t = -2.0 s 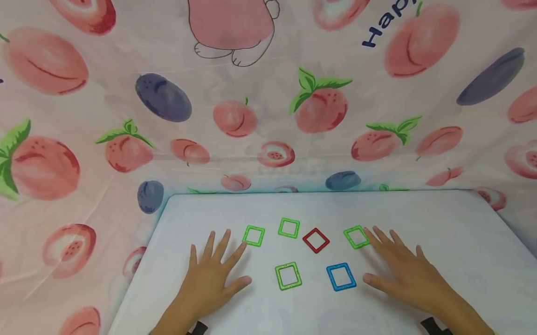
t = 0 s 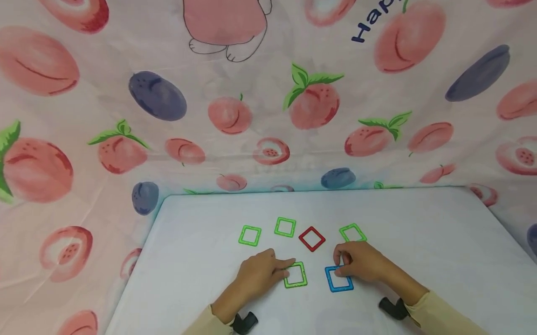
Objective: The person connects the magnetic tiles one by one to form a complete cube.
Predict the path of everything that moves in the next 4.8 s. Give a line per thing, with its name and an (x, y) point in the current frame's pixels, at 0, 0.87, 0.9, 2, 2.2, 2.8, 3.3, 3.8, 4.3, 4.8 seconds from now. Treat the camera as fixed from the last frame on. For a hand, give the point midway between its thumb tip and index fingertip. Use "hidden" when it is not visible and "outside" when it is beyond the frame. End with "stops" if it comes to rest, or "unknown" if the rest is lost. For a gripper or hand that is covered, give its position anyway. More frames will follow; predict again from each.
blue square magnetic tile: (339, 278) (335, 271) (335, 271) (319, 267) (313, 268) (304, 272) (302, 269) (302, 268) (301, 262) (298, 260)
left hand: (293, 267) (290, 275) (290, 276) (290, 275) (290, 275) (290, 275) (291, 273) (289, 273) (287, 271) (291, 255)
right hand: (337, 269) (342, 267) (342, 267) (322, 272) (317, 272) (307, 277) (306, 274) (305, 278) (308, 266) (305, 262)

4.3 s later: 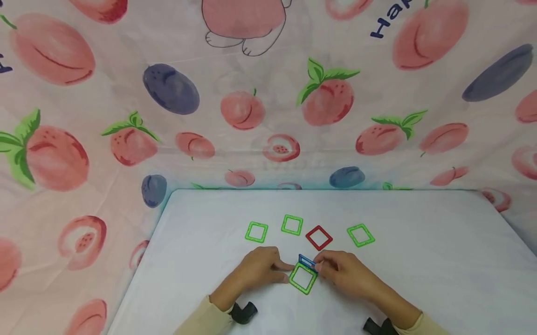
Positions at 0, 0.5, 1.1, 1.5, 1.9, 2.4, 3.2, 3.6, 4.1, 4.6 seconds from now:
red square magnetic tile: (319, 237) (319, 237) (319, 237) (319, 237) (319, 237) (319, 236) (327, 248) (324, 247) (322, 244) (318, 250)
left hand: (293, 272) (297, 256) (296, 261) (298, 265) stops
right hand: (315, 268) (312, 263) (307, 256) (307, 256) (309, 248) (325, 242) (328, 258) (328, 259) (326, 252) (322, 255)

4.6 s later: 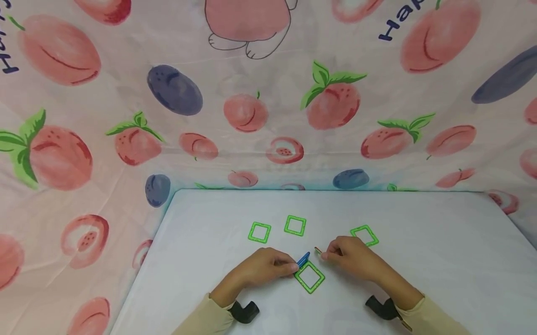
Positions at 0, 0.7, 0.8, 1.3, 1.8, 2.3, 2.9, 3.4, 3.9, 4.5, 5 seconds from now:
blue square magnetic tile: (303, 262) (302, 262) (303, 262) (302, 263) (297, 271) (297, 274) (297, 279) stops
red square magnetic tile: (321, 253) (317, 263) (318, 263) (316, 263) (310, 262) (308, 260) stops
green square magnetic tile: (365, 236) (365, 236) (365, 236) (365, 236) (365, 236) (365, 236) (365, 236) (365, 236) (365, 236) (365, 237) (373, 247)
right hand: (325, 258) (320, 262) (320, 262) (320, 269) (316, 264) (316, 258) (313, 255) (336, 247) (352, 241) (366, 246) (369, 257)

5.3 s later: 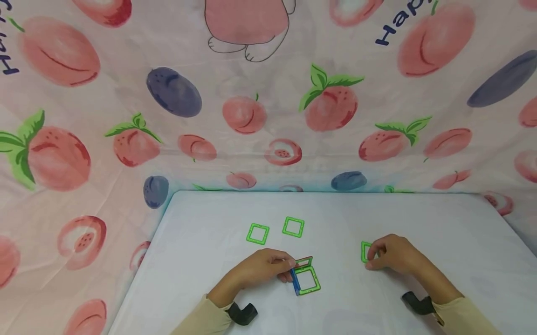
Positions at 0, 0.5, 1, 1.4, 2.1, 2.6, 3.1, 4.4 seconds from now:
green square magnetic tile: (370, 251) (364, 251) (357, 260) (342, 267) (324, 272) (320, 270) (318, 270) (316, 273)
right hand: (368, 262) (367, 262) (357, 261) (343, 264) (325, 267) (320, 268) (317, 270) (316, 277)

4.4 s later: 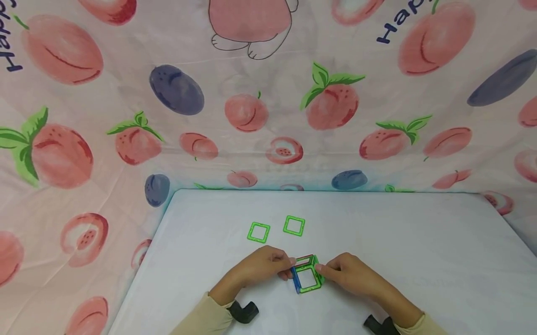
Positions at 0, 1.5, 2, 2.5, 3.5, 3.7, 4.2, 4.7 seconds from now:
green square magnetic tile: (318, 270) (312, 259) (309, 256) stops
green square magnetic tile: (294, 225) (294, 225) (294, 225) (294, 225) (294, 226) (304, 231) (323, 240) (332, 252)
left hand: (295, 267) (301, 258) stops
right hand: (318, 274) (316, 261) (312, 255) (308, 256) (302, 235) (308, 242) (325, 253) (335, 260)

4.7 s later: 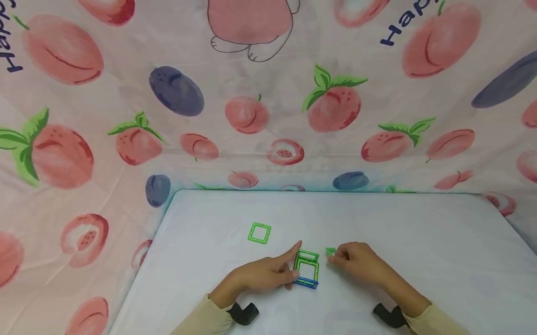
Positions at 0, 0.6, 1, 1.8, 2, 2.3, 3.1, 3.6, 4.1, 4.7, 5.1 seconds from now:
green square magnetic tile: (332, 254) (324, 268) (321, 272) stops
right hand: (335, 262) (324, 270) (321, 273) (324, 268) (322, 276) (321, 277) (314, 259) (315, 258) (312, 257) stops

